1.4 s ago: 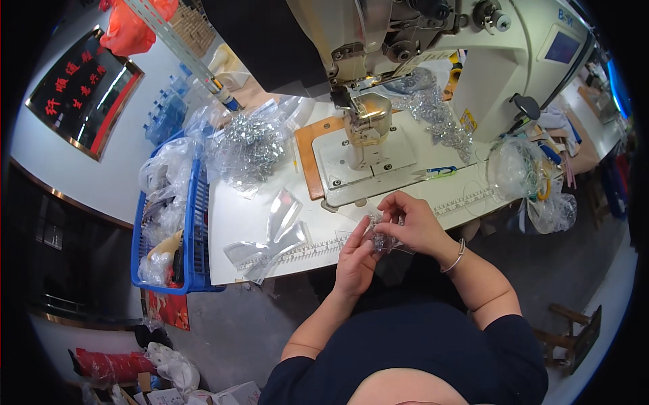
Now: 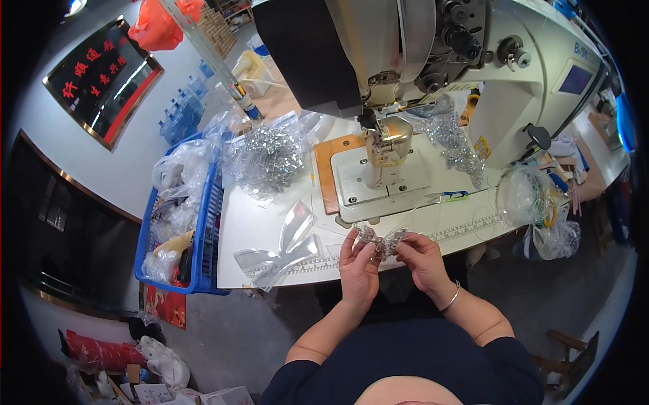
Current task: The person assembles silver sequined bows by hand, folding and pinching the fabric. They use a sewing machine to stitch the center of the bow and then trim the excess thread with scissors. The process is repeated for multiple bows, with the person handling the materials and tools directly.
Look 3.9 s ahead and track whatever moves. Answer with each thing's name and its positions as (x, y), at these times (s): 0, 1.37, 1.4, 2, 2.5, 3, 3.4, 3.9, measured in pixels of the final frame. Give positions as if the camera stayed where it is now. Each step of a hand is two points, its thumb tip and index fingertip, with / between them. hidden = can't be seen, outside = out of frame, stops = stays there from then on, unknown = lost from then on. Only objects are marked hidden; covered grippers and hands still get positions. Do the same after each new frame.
silver sequined bow on clear plastic backing: (380, 244) (384, 245) (384, 245) (372, 230) (373, 213) (383, 218) (382, 181) (374, 149)
left hand: (369, 246)/(355, 228) (374, 244)/(369, 224) (372, 243)/(369, 225) (362, 231)/(358, 218) (386, 234)/(380, 214) (358, 249)/(383, 199) (371, 189)/(361, 163) (362, 154)/(355, 140)
right hand: (401, 247)/(399, 234) (400, 243)/(386, 229) (399, 243)/(386, 229) (390, 259)/(381, 237) (389, 223)/(378, 224) (400, 208)/(393, 213) (396, 174)/(397, 185) (396, 137)/(407, 141)

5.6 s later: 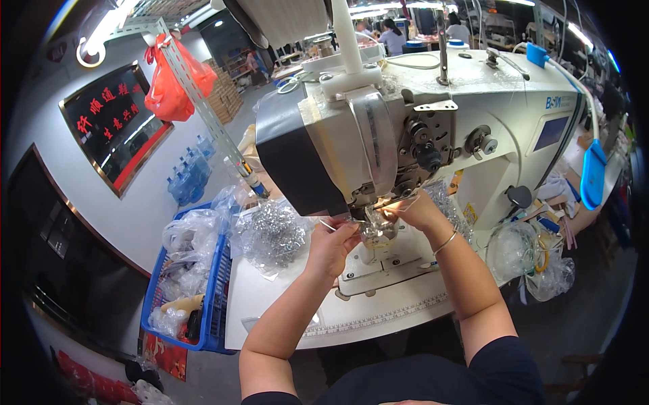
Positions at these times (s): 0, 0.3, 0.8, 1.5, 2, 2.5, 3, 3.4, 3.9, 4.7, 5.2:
silver sequined bow on clear plastic backing: (367, 220) (363, 219) (370, 223) (357, 303) (368, 313) (371, 315) (389, 320) (390, 324) (381, 332) (377, 331) (343, 298)
blue and green thread snips: hidden hidden hidden (455, 256) (380, 311) (448, 296) (412, 284) (410, 289) (400, 327) (397, 323) (440, 287)
left hand: (353, 222)/(351, 216) (352, 223)/(351, 217) (356, 225)/(351, 212) (352, 308)/(343, 293) (358, 317)/(351, 300) (371, 335)/(375, 335) (377, 330)/(382, 318) (383, 343)/(385, 346) (376, 350)/(374, 351) (371, 338)/(369, 345) (353, 308)/(337, 296)
right hand: (378, 208)/(380, 202) (374, 208)/(375, 202) (382, 212)/(382, 207) (461, 262)/(457, 253) (390, 316)/(386, 302) (444, 298)/(442, 278) (399, 300)/(397, 296) (400, 304)/(395, 302) (403, 333)/(401, 321) (406, 323)/(405, 315) (408, 325)/(410, 313)

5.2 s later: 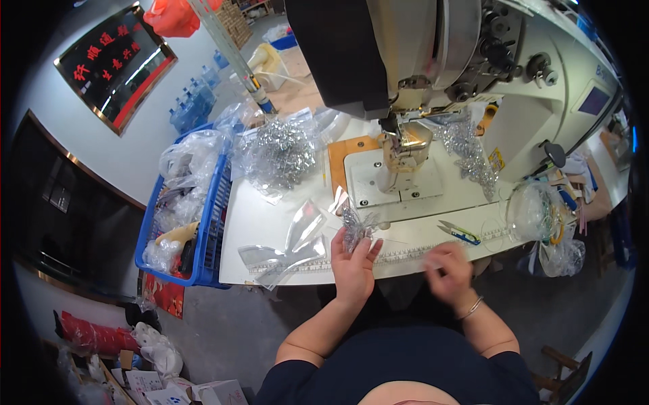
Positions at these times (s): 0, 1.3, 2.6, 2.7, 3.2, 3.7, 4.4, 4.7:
silver sequined bow on clear plastic backing: (355, 229) (392, 249) (274, 206) (258, 155) hidden hidden hidden hidden
clear plastic bow-shaped piece: hidden hidden hidden hidden (299, 234) (297, 234) (278, 232) (248, 269)
left hand: (365, 241)/(348, 225) (342, 255)/(369, 229) (273, 216)/(259, 191) (249, 170)/(238, 153) (251, 161)/(222, 163) (300, 238)/(288, 229) (273, 235)/(270, 234) (243, 260)/(239, 267)
right hand: (423, 270)/(428, 256) (414, 246)/(410, 235) (410, 257)/(404, 244) (407, 255)/(402, 242) (409, 257)/(406, 252) (402, 266)/(406, 264) (315, 231)/(308, 217) (314, 236)/(309, 227)

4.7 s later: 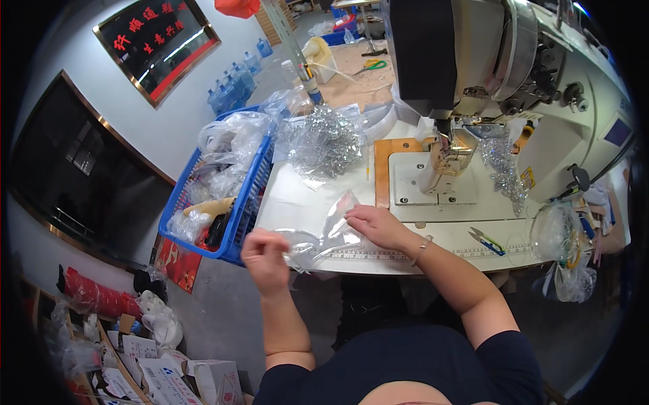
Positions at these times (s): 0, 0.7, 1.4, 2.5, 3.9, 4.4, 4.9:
clear plastic bow-shaped piece: (287, 246) (428, 243) (424, 247) (433, 249) (431, 263) stops
silver sequined bow: (517, 199) (518, 191) (512, 205) (447, 239) (438, 252) stops
left hand: (284, 237)/(279, 242) (432, 254)/(432, 250) (418, 251)/(427, 244) (437, 246)/(438, 241) (423, 265)/(426, 252) (423, 268)/(423, 257) (423, 268)/(426, 258)
right hand: (353, 225)/(348, 216) (521, 210)/(531, 197) (515, 221)/(512, 216) (446, 254)/(454, 236) (442, 256)/(450, 250) stops

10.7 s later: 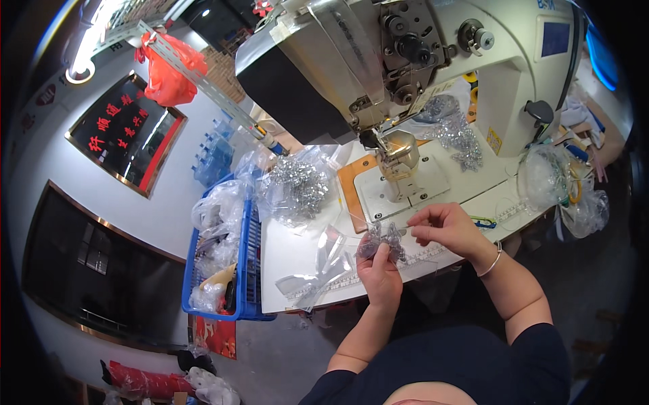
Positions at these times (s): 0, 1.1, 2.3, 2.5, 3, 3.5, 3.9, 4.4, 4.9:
clear plastic bow-shaped piece: (383, 246) (405, 265) (419, 268) (420, 269) (418, 226) (404, 204) (387, 169) (384, 154) (385, 157)
silver sequined bow: (383, 243) (406, 256) (418, 262) (418, 262) (418, 225) (403, 205) (387, 168) (384, 154) (385, 157)
left hand: (385, 246)/(373, 230) (409, 263)/(412, 246) (419, 265)/(416, 259) (420, 265)/(416, 260) (413, 226)/(417, 202) (403, 213)/(389, 185) (382, 170)/(377, 156) (372, 153)/(372, 143) (371, 156)/(371, 144)
right hand: (416, 234)/(412, 226) (434, 240)/(424, 227) (420, 263)/(420, 249) (421, 262)/(421, 252) (427, 214)/(426, 207) (418, 191)/(419, 188) (403, 153)/(406, 153) (396, 146)/(401, 143) (396, 146)/(401, 143)

